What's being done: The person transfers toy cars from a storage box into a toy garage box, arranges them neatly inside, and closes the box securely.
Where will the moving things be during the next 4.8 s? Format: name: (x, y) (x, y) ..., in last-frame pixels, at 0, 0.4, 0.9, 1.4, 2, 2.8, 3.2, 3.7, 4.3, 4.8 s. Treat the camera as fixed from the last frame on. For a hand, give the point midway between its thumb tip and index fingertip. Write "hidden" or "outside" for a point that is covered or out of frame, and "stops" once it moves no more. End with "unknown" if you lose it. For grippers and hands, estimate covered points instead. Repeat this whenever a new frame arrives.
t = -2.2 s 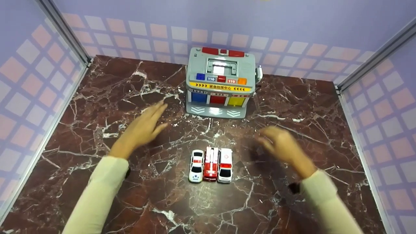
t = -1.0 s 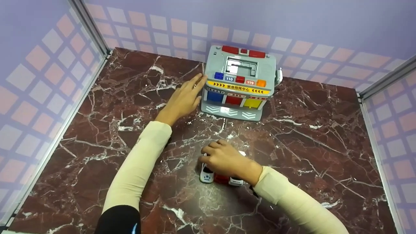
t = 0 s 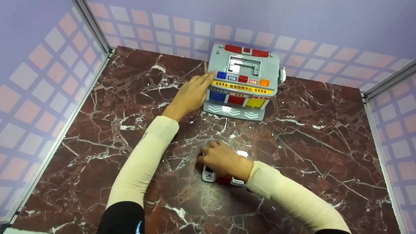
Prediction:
white toy police car: (209, 172) (209, 171) (208, 170) (209, 169) (207, 167) (208, 139) (214, 125) (217, 119) (219, 115) (219, 113)
right hand: (206, 162) (206, 161) (205, 162) (206, 159) (203, 153) (215, 138) (223, 130) (224, 127) (223, 122) (221, 120)

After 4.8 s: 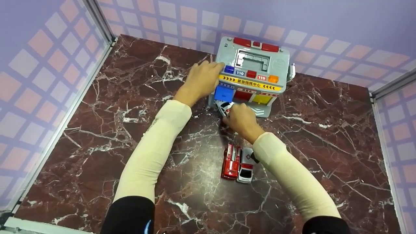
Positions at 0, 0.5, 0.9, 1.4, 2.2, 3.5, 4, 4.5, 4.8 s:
right hand: (227, 115) (227, 114) (225, 112) (223, 111) (218, 103) (221, 99) (222, 98) (223, 98) (226, 98)

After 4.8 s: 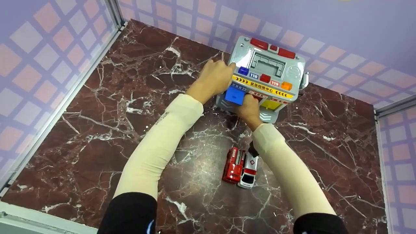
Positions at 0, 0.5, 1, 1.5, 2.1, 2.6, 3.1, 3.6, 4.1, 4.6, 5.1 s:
right hand: (234, 99) (235, 99) (234, 99) (232, 99) (245, 106) (238, 103) (236, 103) (235, 99) (234, 98) (244, 115) (239, 150)

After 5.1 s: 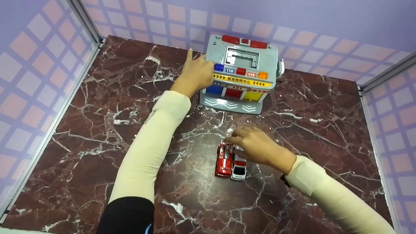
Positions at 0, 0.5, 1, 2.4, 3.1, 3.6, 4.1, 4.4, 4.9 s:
red toy fire truck: (224, 160) (224, 163) (223, 164) (222, 167) (227, 154) (230, 139) (234, 131) (234, 131) (236, 125)
left hand: (211, 68) (210, 68) (211, 68) (211, 67) (208, 70) (235, 70) (238, 74) stops
right hand: (226, 144) (223, 149) (224, 151) (220, 155) (227, 143) (234, 132) (238, 125) (240, 127) (242, 125)

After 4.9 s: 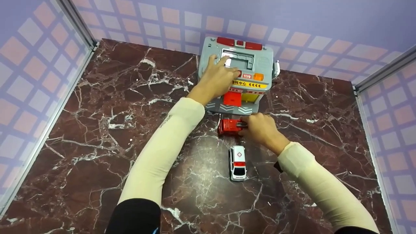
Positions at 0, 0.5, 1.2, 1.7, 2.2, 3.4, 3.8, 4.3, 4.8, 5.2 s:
red toy fire truck: (233, 127) (236, 116) (236, 112) (236, 111) (235, 111) (232, 111) stops
right hand: (239, 127) (242, 119) (241, 117) (241, 115) (237, 114) (232, 114) (230, 113) (226, 113) (224, 111) (226, 107)

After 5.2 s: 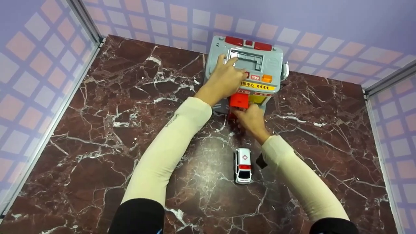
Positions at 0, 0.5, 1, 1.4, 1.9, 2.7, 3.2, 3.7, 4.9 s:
right hand: (233, 108) (233, 106) (234, 107) (236, 106) (240, 105) (243, 103) (244, 103) (244, 105) (239, 106)

